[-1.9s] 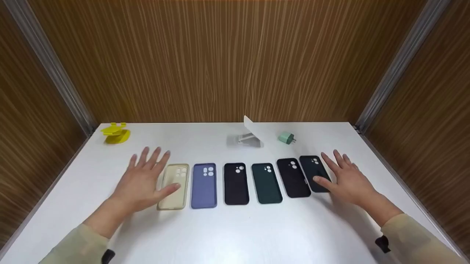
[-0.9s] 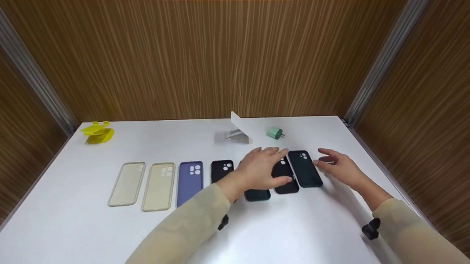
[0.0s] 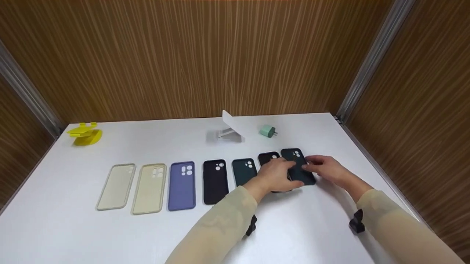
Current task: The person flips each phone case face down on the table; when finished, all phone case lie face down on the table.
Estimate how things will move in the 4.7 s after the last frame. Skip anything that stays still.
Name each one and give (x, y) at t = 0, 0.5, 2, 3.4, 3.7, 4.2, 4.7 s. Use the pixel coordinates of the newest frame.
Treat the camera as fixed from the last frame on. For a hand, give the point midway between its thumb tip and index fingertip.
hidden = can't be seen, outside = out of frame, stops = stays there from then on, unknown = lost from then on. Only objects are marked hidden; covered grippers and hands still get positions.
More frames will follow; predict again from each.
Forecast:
left hand: (303, 171) (300, 175) (300, 174) (303, 159) (303, 159) (300, 160) (299, 159)
right hand: (308, 160) (308, 161) (311, 157) (302, 154) (301, 154) (300, 156) (306, 153)

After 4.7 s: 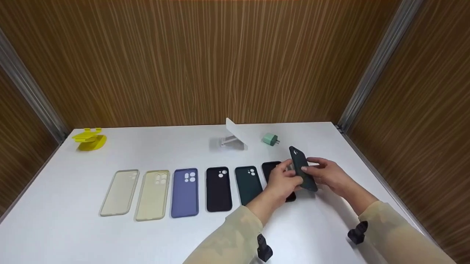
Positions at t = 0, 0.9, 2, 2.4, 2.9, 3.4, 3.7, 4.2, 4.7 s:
dark teal phone case: (303, 169) (305, 174) (304, 179) stops
left hand: (301, 168) (300, 173) (302, 179) (303, 177) (285, 172) (278, 181) (278, 184) stops
right hand: (308, 161) (312, 164) (312, 171) (311, 171) (312, 172) (295, 170) (290, 174) stops

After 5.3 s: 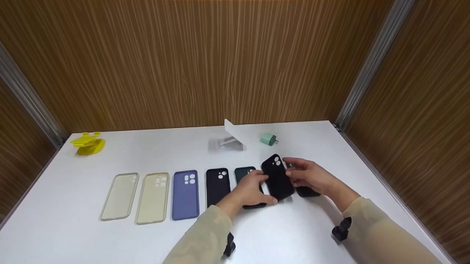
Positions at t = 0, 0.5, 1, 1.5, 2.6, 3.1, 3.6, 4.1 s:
left hand: (275, 186) (282, 179) (286, 171) (283, 172) (274, 171) (274, 170) (274, 168) (273, 172)
right hand: (289, 164) (288, 165) (286, 164) (282, 163) (278, 161) (281, 161) (287, 160) (288, 163)

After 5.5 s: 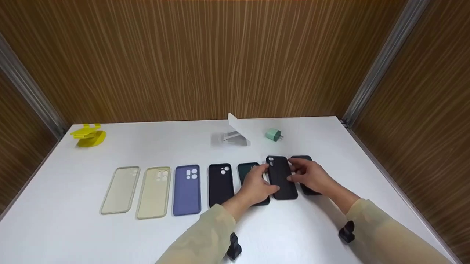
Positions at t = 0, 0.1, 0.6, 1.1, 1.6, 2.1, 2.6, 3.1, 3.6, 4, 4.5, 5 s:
left hand: (278, 174) (277, 174) (277, 172) (263, 171) (254, 183) (251, 185) (250, 187) (250, 187) (250, 187) (249, 187) (250, 185) (261, 186)
right hand: (292, 166) (292, 167) (292, 167) (293, 163) (273, 173) (267, 176) (265, 178) (265, 179) (265, 175) stops

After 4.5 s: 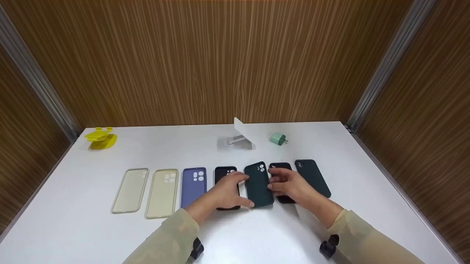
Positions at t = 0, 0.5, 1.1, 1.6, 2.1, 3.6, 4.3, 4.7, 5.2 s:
left hand: (255, 188) (265, 188) (265, 186) (263, 181) (258, 180) (250, 174) (254, 177) stops
right hand: (272, 177) (271, 175) (268, 172) (262, 171) (258, 172) (269, 169) (270, 170) stops

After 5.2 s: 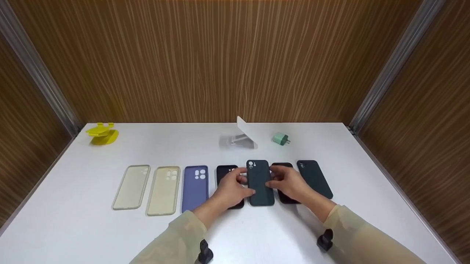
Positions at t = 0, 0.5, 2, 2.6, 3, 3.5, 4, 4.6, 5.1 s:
left hand: (255, 179) (255, 180) (228, 186) (227, 190) (228, 191) (228, 192) (227, 192) (233, 188) (240, 185)
right hand: (273, 173) (272, 174) (245, 178) (245, 181) (245, 181) (244, 184) (245, 178) (243, 176) (243, 173)

